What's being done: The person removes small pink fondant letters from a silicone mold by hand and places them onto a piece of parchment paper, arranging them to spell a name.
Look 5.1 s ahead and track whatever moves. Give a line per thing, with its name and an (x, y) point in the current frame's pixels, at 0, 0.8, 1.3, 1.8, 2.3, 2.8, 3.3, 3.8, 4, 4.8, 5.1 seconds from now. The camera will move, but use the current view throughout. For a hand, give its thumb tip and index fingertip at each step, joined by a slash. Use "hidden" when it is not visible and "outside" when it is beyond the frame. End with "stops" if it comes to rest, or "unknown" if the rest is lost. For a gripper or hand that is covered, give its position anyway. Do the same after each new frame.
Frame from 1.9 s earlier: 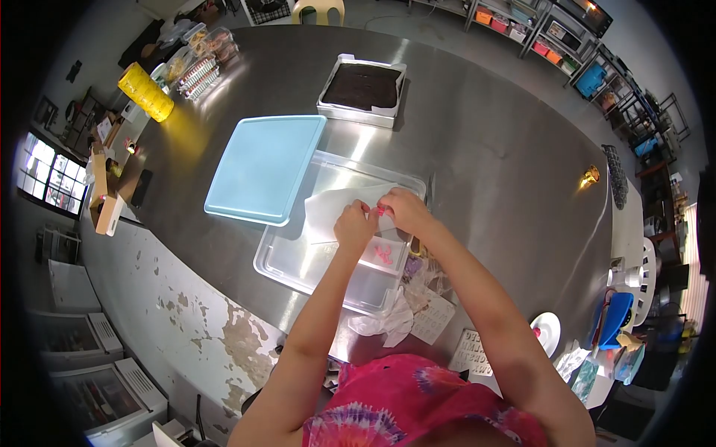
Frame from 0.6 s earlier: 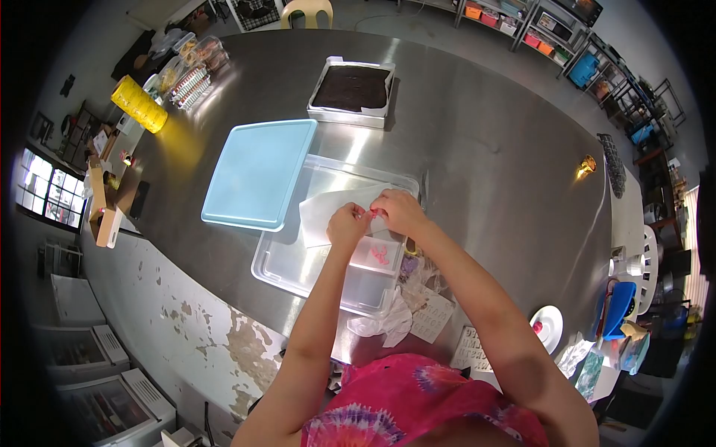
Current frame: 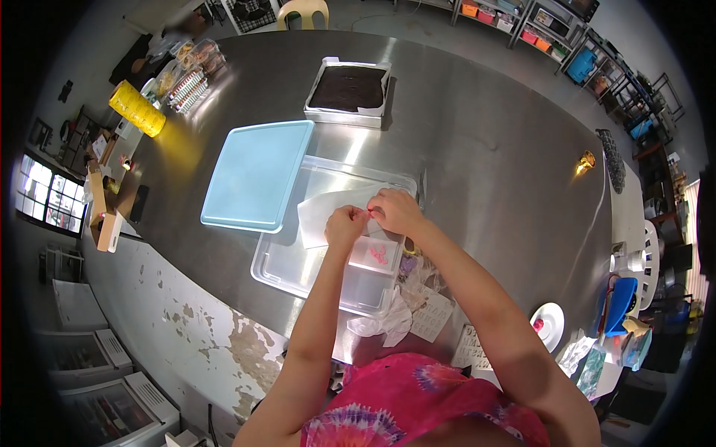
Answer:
uppercase alphabet silicone mold: (471, 350) (471, 350) (471, 350) (483, 350) stops
pink fondant letter: hidden hidden hidden (499, 336) (495, 342) (491, 341) (487, 340) (488, 335) (479, 324) (360, 216) (359, 220)
left hand: (368, 214)/(359, 216) (363, 214)/(360, 217) (344, 214)/(346, 212) (484, 340)/(489, 332) (491, 352)/(486, 341) (491, 349)/(483, 342) (491, 348)/(484, 340) (483, 331)/(484, 334) (473, 318)/(475, 323) (362, 221)/(362, 217) (357, 215)/(356, 212)
right hand: (375, 213)/(374, 211) (383, 206)/(377, 204) (483, 297)/(480, 290) (504, 343)/(516, 329) (504, 346)/(509, 331) (500, 347)/(508, 329) (501, 348)/(511, 331) (499, 344)/(499, 336) (490, 335)/(489, 325) (482, 334)/(483, 327) (480, 333)/(481, 325)

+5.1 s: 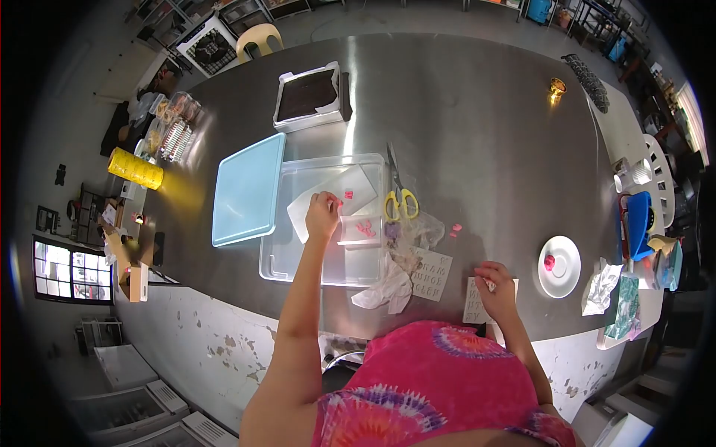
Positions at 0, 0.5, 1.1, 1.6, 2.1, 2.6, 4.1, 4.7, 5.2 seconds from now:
uppercase alphabet silicone mold: (484, 301) (484, 301) (484, 301) (484, 301) (484, 301) (484, 301) (499, 270) stops
lowercase alphabet silicone mold: (428, 275) (428, 275) (428, 275) (428, 275) (428, 278) (479, 294) (465, 287) (463, 309) (470, 301)
left hand: (336, 199)/(335, 197) (338, 208)/(337, 198) (325, 207)/(321, 187) (430, 294)/(442, 280) (417, 290)/(417, 264) (439, 299)/(440, 291) (436, 300)/(451, 279) (450, 302)/(448, 292) (457, 296)/(457, 286)
right hand: (478, 280)/(478, 271) (477, 281)/(476, 274) (476, 286)/(476, 278) (466, 288)/(473, 267) (445, 270)/(450, 259) (497, 304)/(493, 280) (507, 248)/(498, 246) (484, 308)/(485, 304) (490, 295)/(496, 286)

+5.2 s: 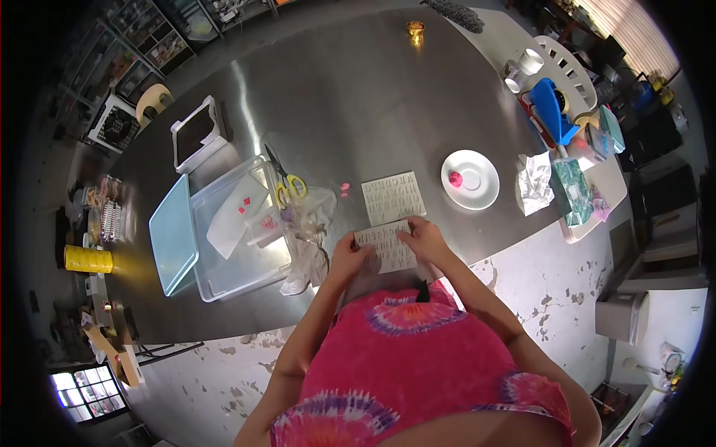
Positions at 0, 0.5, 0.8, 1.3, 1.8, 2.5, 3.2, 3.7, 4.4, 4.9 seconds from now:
lump of pink fondant: hidden hidden hidden hidden hidden hidden hidden (396, 247) (394, 258) (392, 267)
left hand: (369, 247)/(367, 238) (365, 260)/(357, 244) (378, 274)/(373, 252) (377, 276)/(371, 252) (335, 257)/(343, 239) (357, 270)/(350, 249) (359, 270)/(358, 253) (358, 269)/(357, 255) (366, 258)/(367, 244) (392, 273)/(396, 268)
right hand: (399, 232)/(405, 223) (419, 244)/(419, 227) (403, 264)/(394, 250) (401, 261)/(395, 249) (409, 250)/(408, 247) (396, 261)/(395, 256) (396, 252)/(402, 248) (395, 256)/(399, 251) (380, 283)/(374, 271) (399, 263)/(399, 259)

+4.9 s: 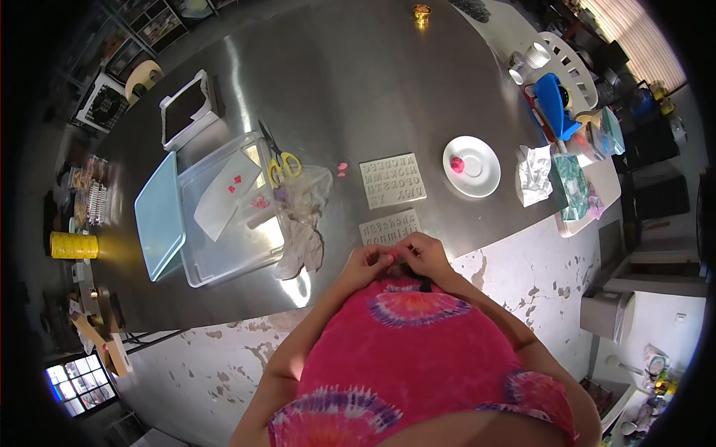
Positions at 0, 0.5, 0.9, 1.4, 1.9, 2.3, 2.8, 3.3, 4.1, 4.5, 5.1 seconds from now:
lump of pink fondant: (392, 253) (380, 215) (370, 214) (367, 214) (413, 231) hidden hidden hidden hidden hidden hidden
left hand: (391, 258)/(395, 254) (382, 220)/(380, 211) (373, 221)/(372, 215) (366, 227)/(365, 214) (370, 255)/(376, 246) (369, 257)/(376, 244) (369, 257)/(372, 248) (371, 256)/(373, 246) (368, 241)/(362, 235) stops
right hand: (399, 249)/(399, 244) (388, 206)/(389, 208) (376, 203)/(375, 200) (372, 204)/(378, 205) (413, 208)/(408, 218) (383, 245)/(377, 236) (380, 245)/(377, 241) (387, 241)/(387, 230) (379, 244)/(378, 240) (382, 232)/(384, 234) (378, 234)/(381, 232)

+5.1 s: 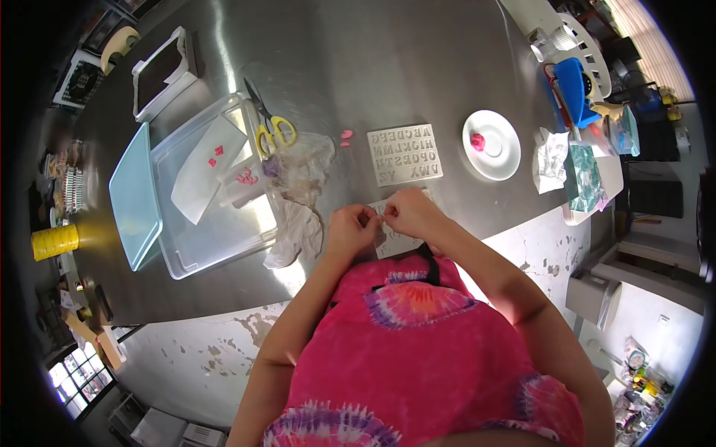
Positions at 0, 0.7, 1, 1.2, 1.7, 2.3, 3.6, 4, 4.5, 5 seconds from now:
lump of pink fondant: hidden (392, 206) (392, 206) (392, 205) (393, 204) hidden (390, 232) (395, 235) (397, 230) (398, 226)
left hand: (377, 218)/(371, 219) (377, 241)/(387, 228) (375, 237)/(382, 222) (377, 236)/(382, 223) (368, 219)/(361, 217) (351, 208)/(361, 209) (375, 235)/(376, 221) (384, 242)/(381, 237) (393, 253)/(393, 246) (384, 235)/(377, 224)
right hand: (388, 218)/(391, 215) (388, 216)/(391, 213) (391, 214)/(392, 213) (388, 215)/(391, 213) (388, 214)/(391, 212) (385, 205)/(384, 209) (377, 179)/(353, 179) (390, 236)/(391, 233) (399, 247)/(401, 243) (391, 228)/(393, 221)

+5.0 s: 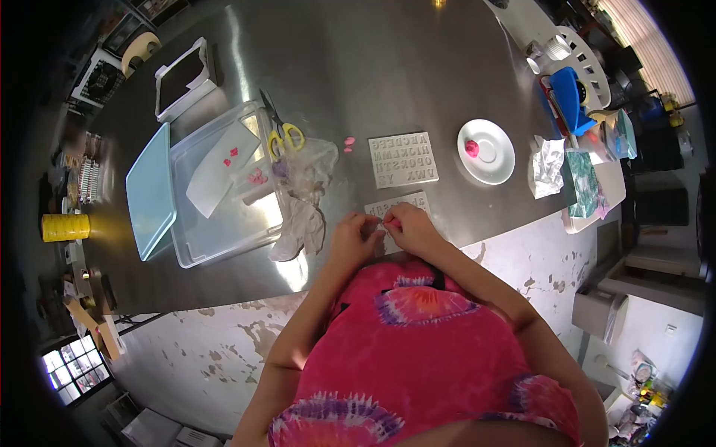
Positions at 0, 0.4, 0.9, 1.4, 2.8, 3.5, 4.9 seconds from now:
left hand: (380, 232)/(374, 222) (377, 229)/(374, 219) (376, 224)/(372, 219) (379, 226)/(377, 223) (374, 215)/(373, 207) (374, 230)/(375, 219) (375, 228)/(376, 221)

